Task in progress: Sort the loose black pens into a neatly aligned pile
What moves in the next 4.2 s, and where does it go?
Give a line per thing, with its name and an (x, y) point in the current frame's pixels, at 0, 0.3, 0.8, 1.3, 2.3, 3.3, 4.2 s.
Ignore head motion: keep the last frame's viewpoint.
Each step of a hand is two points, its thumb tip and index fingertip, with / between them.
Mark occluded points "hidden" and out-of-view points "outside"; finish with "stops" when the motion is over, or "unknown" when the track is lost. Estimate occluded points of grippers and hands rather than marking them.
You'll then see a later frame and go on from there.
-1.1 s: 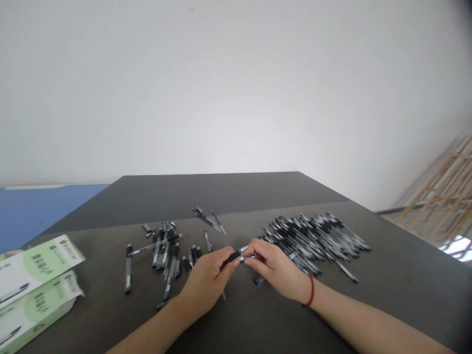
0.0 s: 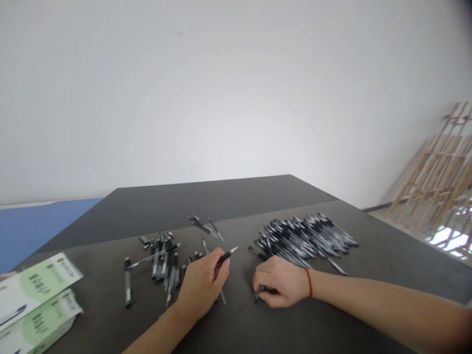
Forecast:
black gel pen: (221, 262) (220, 262) (220, 261) (221, 257) (235, 264) (254, 258) hidden
clear and black pen cap: (262, 290) (251, 256) (254, 256) (259, 233) (248, 260) (261, 240) hidden
left hand: (226, 261)/(222, 271) (226, 261)/(223, 272) (228, 260)/(225, 269) (224, 257)/(226, 263) (231, 270)/(236, 265) (243, 286)/(242, 276) (257, 329)/(244, 325)
right hand: (262, 297)/(257, 297) (252, 260)/(250, 257) (250, 259)/(250, 259) (258, 230)/(260, 234) (246, 266)/(242, 266) (263, 229)/(263, 236) (245, 258)/(242, 252)

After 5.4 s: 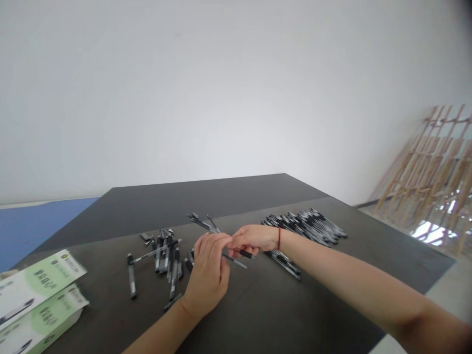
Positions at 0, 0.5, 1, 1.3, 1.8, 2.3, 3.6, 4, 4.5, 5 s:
black gel pen: (237, 250) (246, 264) (227, 246) (218, 241) (224, 246) (221, 245) (229, 250) (230, 250) (230, 250) (234, 254)
thin pen refill: hidden hidden (208, 225) (219, 212) (240, 200) (235, 206) hidden hidden hidden hidden
silver pen tip cone: hidden (237, 248) (237, 248) (237, 248) (237, 248) (237, 248) (251, 230) (256, 232) (255, 234) (249, 248)
left hand: (221, 260)/(234, 244) (244, 268)/(242, 279) (230, 254)/(234, 258) (221, 245)/(228, 252) (225, 250)/(231, 258) (224, 248)/(230, 254) (230, 253)/(233, 257) (231, 253)/(233, 258) (231, 254)/(233, 259) (232, 259)/(235, 258)
right hand: (223, 249)/(231, 260) (237, 231)/(240, 236) (211, 234)/(215, 229) (224, 223)/(227, 228) (236, 212)/(240, 213) (230, 223)/(232, 221) (254, 232)/(252, 233) (257, 235)/(256, 236) (257, 237)/(256, 239) (250, 248)/(251, 250)

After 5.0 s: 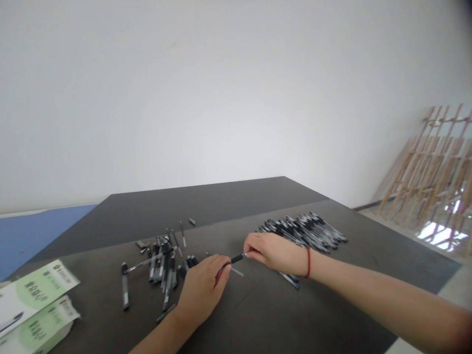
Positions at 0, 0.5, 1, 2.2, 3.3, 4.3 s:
black gel pen: (230, 262) (232, 264) (231, 263) (218, 253) (227, 255) (209, 245)
silver pen tip cone: (246, 255) hidden hidden (228, 236) (240, 244) (215, 226)
clear and black pen cap: (192, 221) (192, 221) (192, 221) hidden (247, 237) (237, 264)
left hand: (228, 266)/(231, 266) (229, 268)/(232, 268) (230, 268)/(233, 268) (218, 257)/(223, 266) (226, 261)/(232, 260) (211, 250)/(217, 256)
right hand: (246, 255)/(248, 257) (248, 261)/(253, 265) (246, 256)/(250, 260) (189, 218)/(188, 215) (243, 239)/(243, 243) (240, 265)/(236, 265)

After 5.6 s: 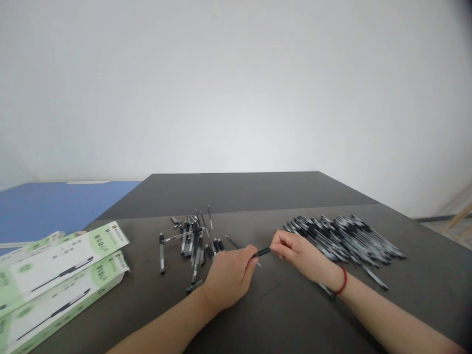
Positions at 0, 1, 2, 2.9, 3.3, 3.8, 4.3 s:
silver pen tip cone: hidden (269, 241) (272, 243) (279, 250) (279, 251) (281, 255) (279, 255)
clear and black pen cap: hidden (276, 240) (282, 241) (292, 248) (291, 249) (294, 252) (290, 244)
right hand: (271, 245)/(278, 254) (271, 246)/(272, 248) (272, 246)/(274, 247) (278, 252)/(280, 254) (280, 252)/(284, 253) (281, 258)/(285, 257) (280, 256)/(285, 257)

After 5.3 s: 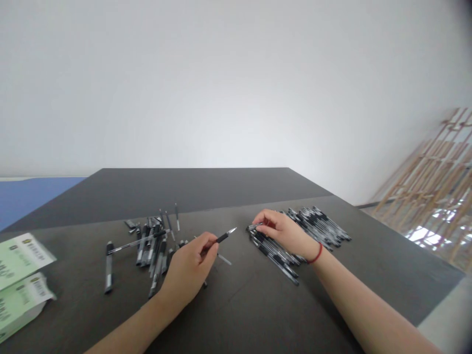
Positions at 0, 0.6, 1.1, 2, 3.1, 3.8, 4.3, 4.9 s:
black gel pen: (215, 242) (225, 251) (225, 251) hidden hidden hidden hidden hidden
clear and black pen cap: (254, 227) (242, 245) (242, 243) hidden hidden hidden hidden hidden
clear pen barrel with black grip: hidden hidden hidden hidden (187, 261) (187, 261) (187, 261) (183, 279)
left hand: (217, 245)/(218, 250) (221, 258)/(225, 253) (222, 260)/(223, 255) (224, 265)/(233, 259) (243, 308)/(235, 309) (243, 319)/(234, 319) (244, 315)/(234, 316) (197, 248)/(188, 255)
right hand: (257, 230)/(255, 229) (246, 246)/(243, 245) (243, 247)/(242, 246) (248, 250)/(243, 234) unknown

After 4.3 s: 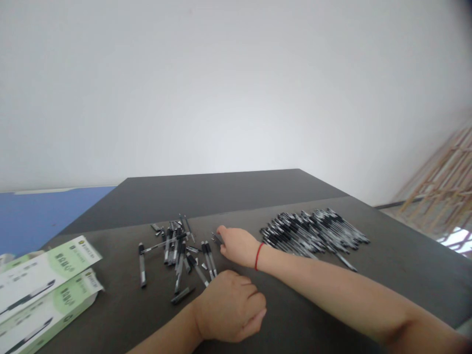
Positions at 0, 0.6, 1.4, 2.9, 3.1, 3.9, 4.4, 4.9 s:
thin pen refill: hidden hidden (260, 223) (268, 223) (258, 238) hidden hidden hidden
clear pen barrel with black grip: (207, 261) (203, 277) (222, 262) (227, 271) (231, 273) (246, 295) (237, 287) (234, 283)
left hand: (262, 312)/(253, 313) (215, 249)/(207, 255) (225, 264)/(223, 271) (230, 271)/(229, 279) (235, 273)/(234, 280) (251, 297)/(252, 306) (245, 287)/(248, 300) (243, 283)/(243, 296)
right hand: (223, 245)/(219, 236) (226, 249)/(229, 246) (249, 231)/(247, 232) (252, 238)/(250, 239) (258, 245)/(242, 235) (224, 253)/(219, 254) (197, 248)/(191, 249) (203, 247)/(201, 245)

